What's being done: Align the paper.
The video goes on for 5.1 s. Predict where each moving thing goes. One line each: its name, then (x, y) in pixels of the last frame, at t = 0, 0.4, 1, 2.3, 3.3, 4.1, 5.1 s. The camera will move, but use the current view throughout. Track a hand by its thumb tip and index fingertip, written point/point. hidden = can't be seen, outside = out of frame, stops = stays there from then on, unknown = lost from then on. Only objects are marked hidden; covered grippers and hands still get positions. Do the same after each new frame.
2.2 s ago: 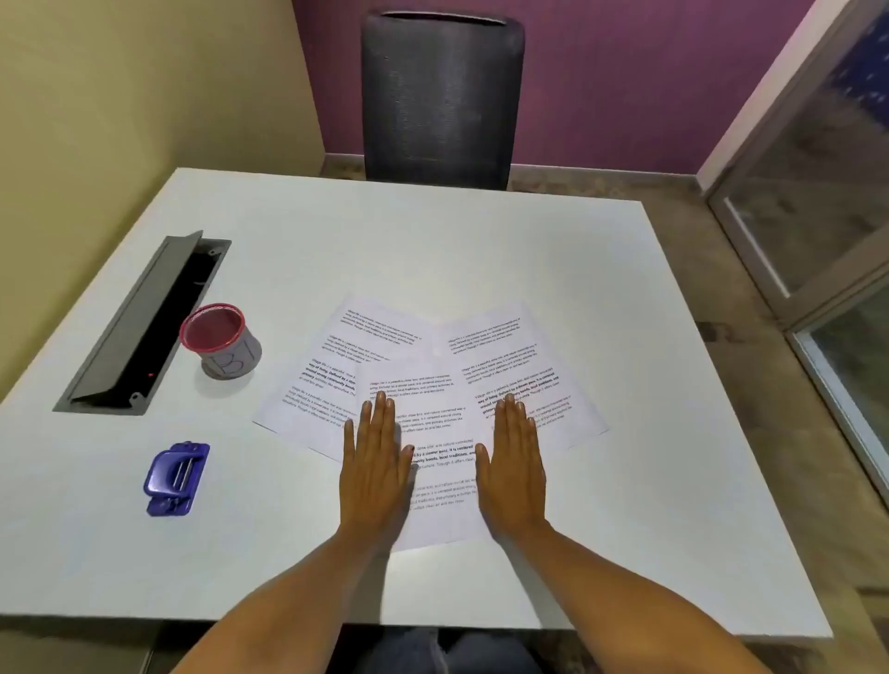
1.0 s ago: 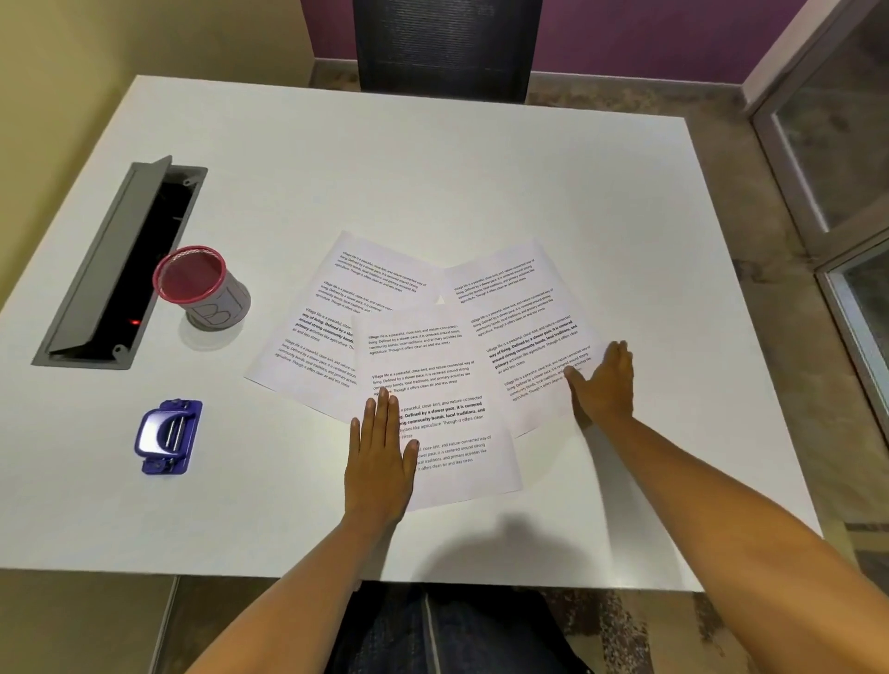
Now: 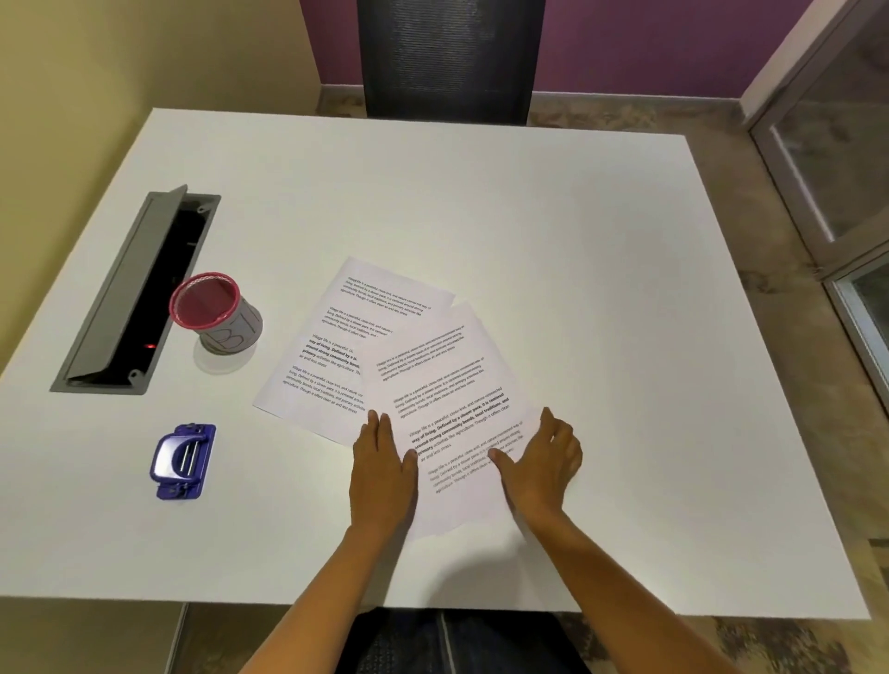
printed paper sheet: (450, 410) (442, 415) (434, 419) (403, 381) (377, 374) (377, 369) (441, 389)
printed paper sheet: (435, 527) (435, 527) (461, 525) hidden hidden hidden hidden
printed paper sheet: (346, 347) (346, 347) (346, 347) (322, 384) hidden hidden hidden
left hand: (408, 448)/(380, 414) (399, 436)/(376, 408) (397, 439)/(383, 415) (282, 451)/(294, 426) (348, 425)/(314, 400) (346, 430)/(310, 400) (368, 366)/(367, 350)
right hand: (490, 447)/(546, 414) (463, 461)/(509, 448) (448, 440)/(460, 444) (461, 396)/(466, 383) (400, 393)/(418, 388) (445, 378)/(436, 368) (513, 383)/(511, 374)

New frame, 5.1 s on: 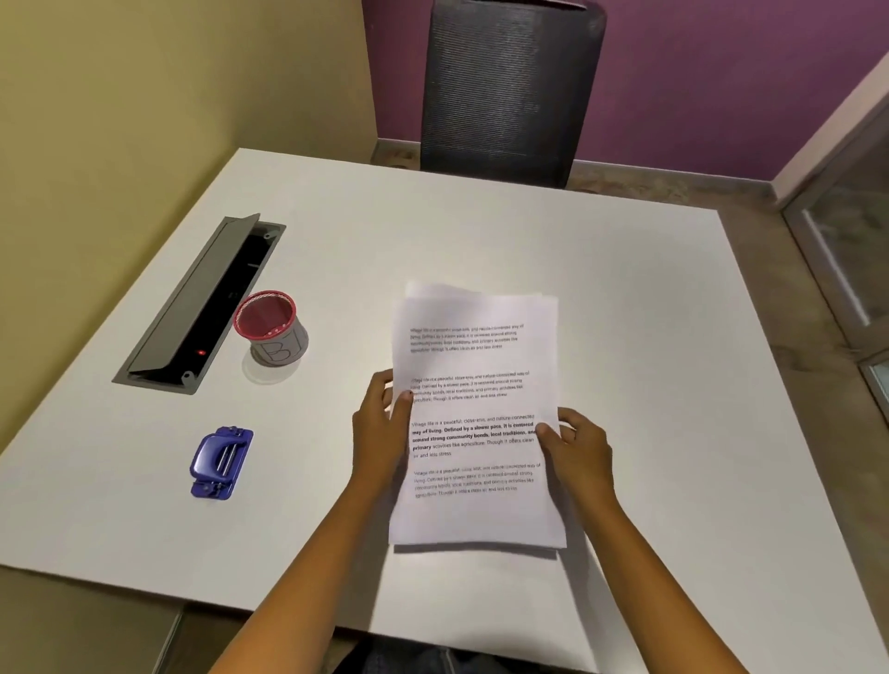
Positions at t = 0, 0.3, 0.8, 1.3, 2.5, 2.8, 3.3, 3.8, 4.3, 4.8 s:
printed paper sheet: (476, 417) (496, 361) (504, 391) (510, 397) (486, 367) (489, 395) (502, 411) (501, 409) (499, 411) (501, 420)
left hand: (408, 389)/(410, 374) (407, 357)/(417, 354) (419, 380)/(430, 386) (433, 406)/(442, 408) (365, 385)/(378, 374) (378, 385)/(387, 373) (401, 404)/(405, 390) (399, 407)/(400, 390) (396, 421)/(398, 405) (393, 428)/(403, 431)
right hand: (543, 422)/(541, 413) (561, 396)/(566, 384) (571, 406)/(573, 396) (566, 423)/(571, 409) (578, 434)/(574, 419) (591, 424)/(588, 407) (580, 444)/(589, 427) (577, 440)/(594, 416) (576, 446)/(591, 425) (577, 450)/(587, 434)

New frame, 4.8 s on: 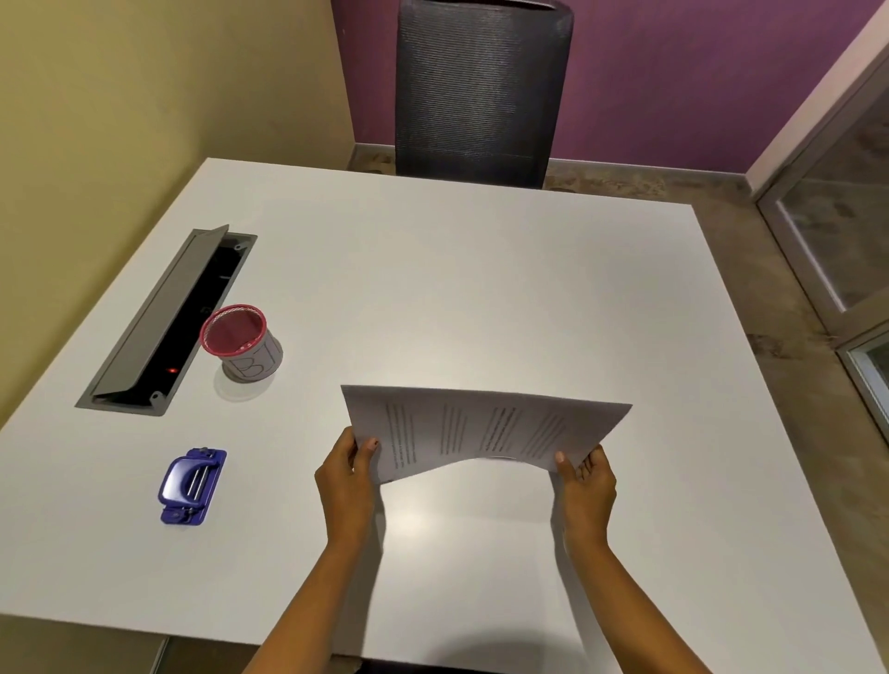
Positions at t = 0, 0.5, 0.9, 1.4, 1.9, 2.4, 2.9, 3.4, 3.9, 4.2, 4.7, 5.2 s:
printed paper sheet: (481, 428) (475, 400) (499, 373) (486, 378) (487, 405) (488, 405) (489, 405) (443, 355) (484, 369) (469, 391) (472, 433) (468, 439)
left hand: (369, 442)/(378, 445) (369, 434)/(378, 425) (343, 418)/(351, 408) (399, 382)/(409, 375) (404, 416)/(411, 408) (406, 422)/(412, 425) (400, 429)/(412, 428) (387, 418)/(388, 402) (336, 405)/(332, 378) (352, 398)/(350, 376) (366, 447)/(369, 430) (355, 452)/(364, 441)
right hand: (559, 455)/(568, 438) (530, 456)/(536, 432) (549, 429)/(549, 403) (555, 412)/(550, 401) (546, 430)/(546, 415) (544, 437)/(545, 421) (547, 444)/(546, 433) (523, 452)/(530, 429) (586, 426)/(586, 404) (580, 422)/(579, 407) (566, 458)/(563, 445) (562, 456)/(561, 444)

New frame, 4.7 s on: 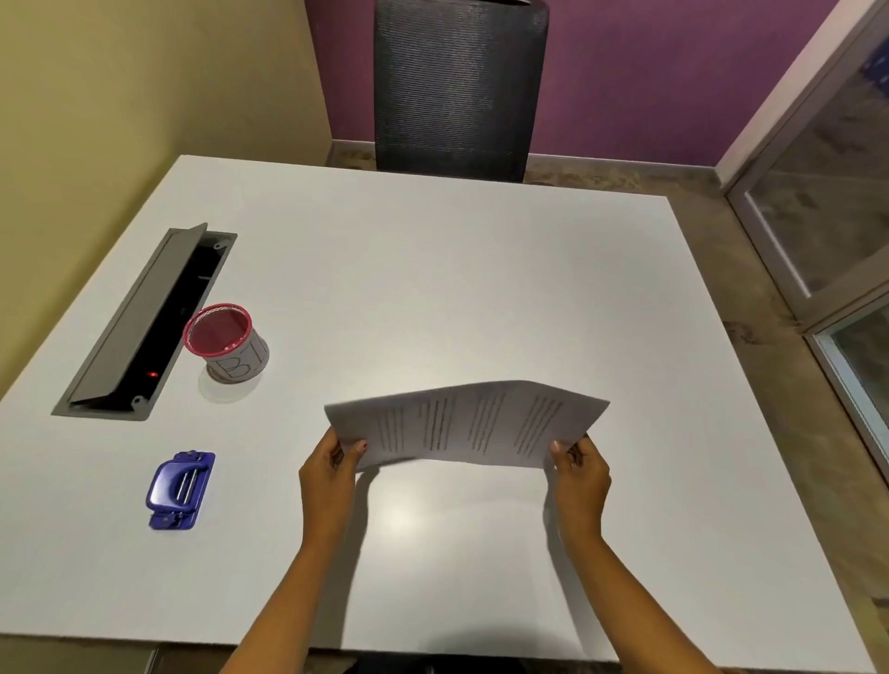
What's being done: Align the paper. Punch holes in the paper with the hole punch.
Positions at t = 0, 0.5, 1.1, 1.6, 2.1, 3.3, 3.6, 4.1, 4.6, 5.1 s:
printed paper sheet: (465, 424) (461, 430) (446, 416) (431, 395) (432, 404) (453, 431) (455, 440) (475, 458) (478, 453) (462, 447)
blue hole punch: hidden hidden hidden hidden hidden (173, 490) (246, 475) (343, 448) (359, 446) (361, 442)
left hand: (360, 442)/(363, 424) (349, 447)/(358, 436) (337, 433)/(345, 427) (353, 465)/(358, 471) (386, 497)/(384, 515) (160, 481)/(172, 499) (240, 461)/(244, 482) (343, 440)/(336, 457) (360, 441)/(354, 452) (360, 440)/(355, 452)
right hand: (557, 444)/(553, 432) (553, 442)/(551, 431) (550, 432)/(544, 430) (498, 445)/(488, 439) (484, 448)/(494, 434) (506, 456)/(508, 449) (513, 460)/(512, 452) (534, 471)/(534, 463) (537, 465)/(539, 468) (522, 461)/(532, 466)

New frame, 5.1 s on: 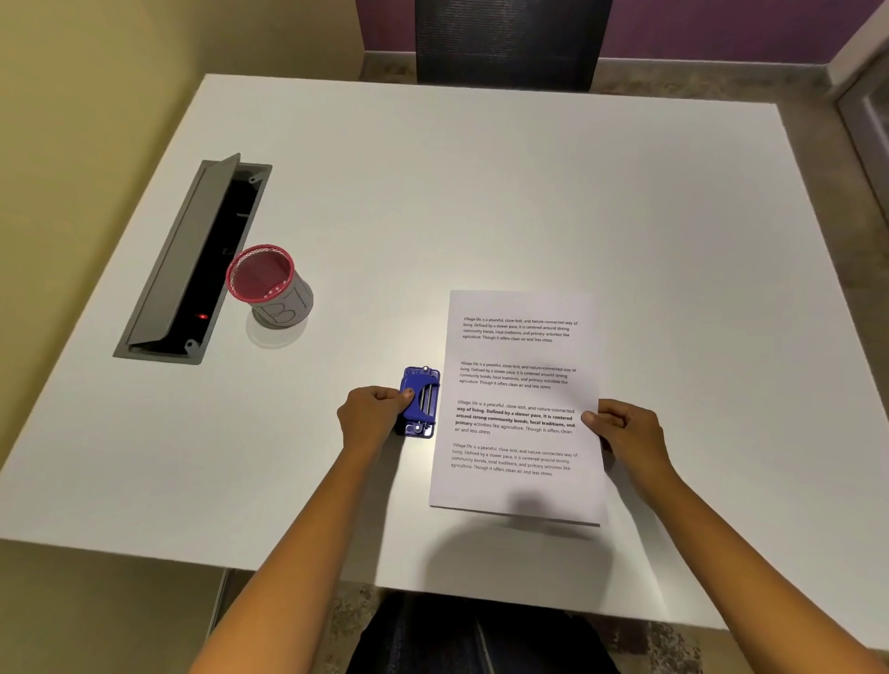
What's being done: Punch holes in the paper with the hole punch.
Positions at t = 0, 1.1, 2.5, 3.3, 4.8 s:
printed paper sheet: (518, 402) (496, 408) (494, 413) stops
right hand: (583, 419)/(597, 427) (559, 427)/(559, 428) (559, 428)/(569, 439) stops

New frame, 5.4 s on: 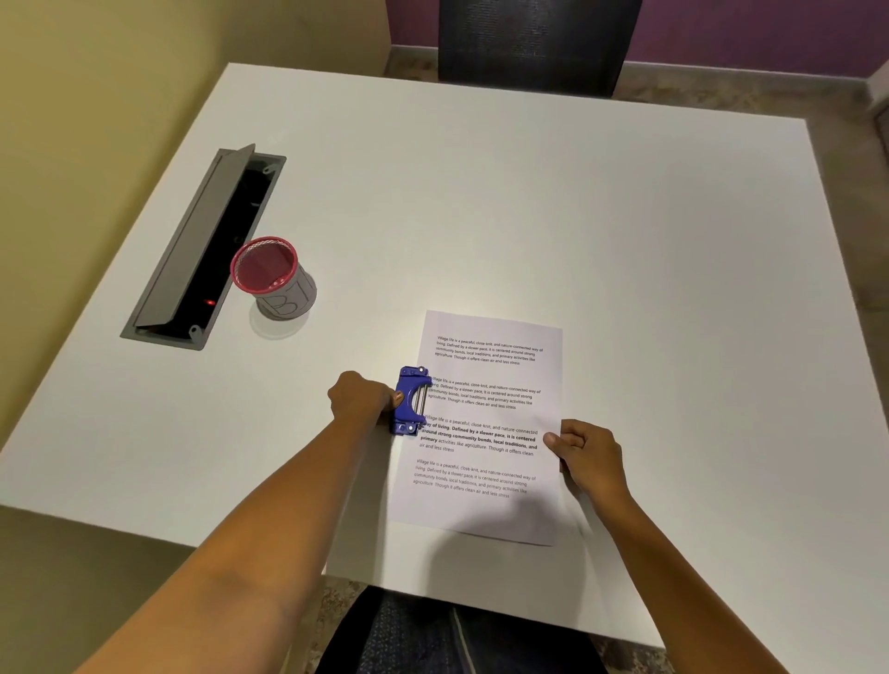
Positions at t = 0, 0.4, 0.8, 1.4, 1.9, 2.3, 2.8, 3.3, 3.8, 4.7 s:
printed paper sheet: (481, 422) (481, 423) (481, 424) (528, 423) (550, 392) (554, 386) (560, 394) (575, 388) (604, 382) (690, 255)
blue hole punch: (410, 400) (407, 403) (407, 410) (406, 419) (422, 456) (422, 456) (422, 456) (422, 456) (422, 456) hidden
left hand: (396, 403)/(383, 403) (395, 400)/(380, 405) (397, 395)/(380, 398) (395, 394)/(386, 398) (474, 410)/(460, 424) (463, 384)/(462, 401) (469, 346)/(469, 353) (453, 330)/(459, 335) (504, 352)/(499, 358) (606, 248)/(611, 257)
right hand: (548, 438)/(562, 453) (547, 439)/(565, 455) (550, 442)/(566, 456) (595, 449)/(614, 463) (620, 435)/(618, 427) (635, 430)/(633, 419) (645, 433)/(643, 421) (661, 437)/(660, 423) (693, 419)/(695, 407) (753, 265)/(768, 265)

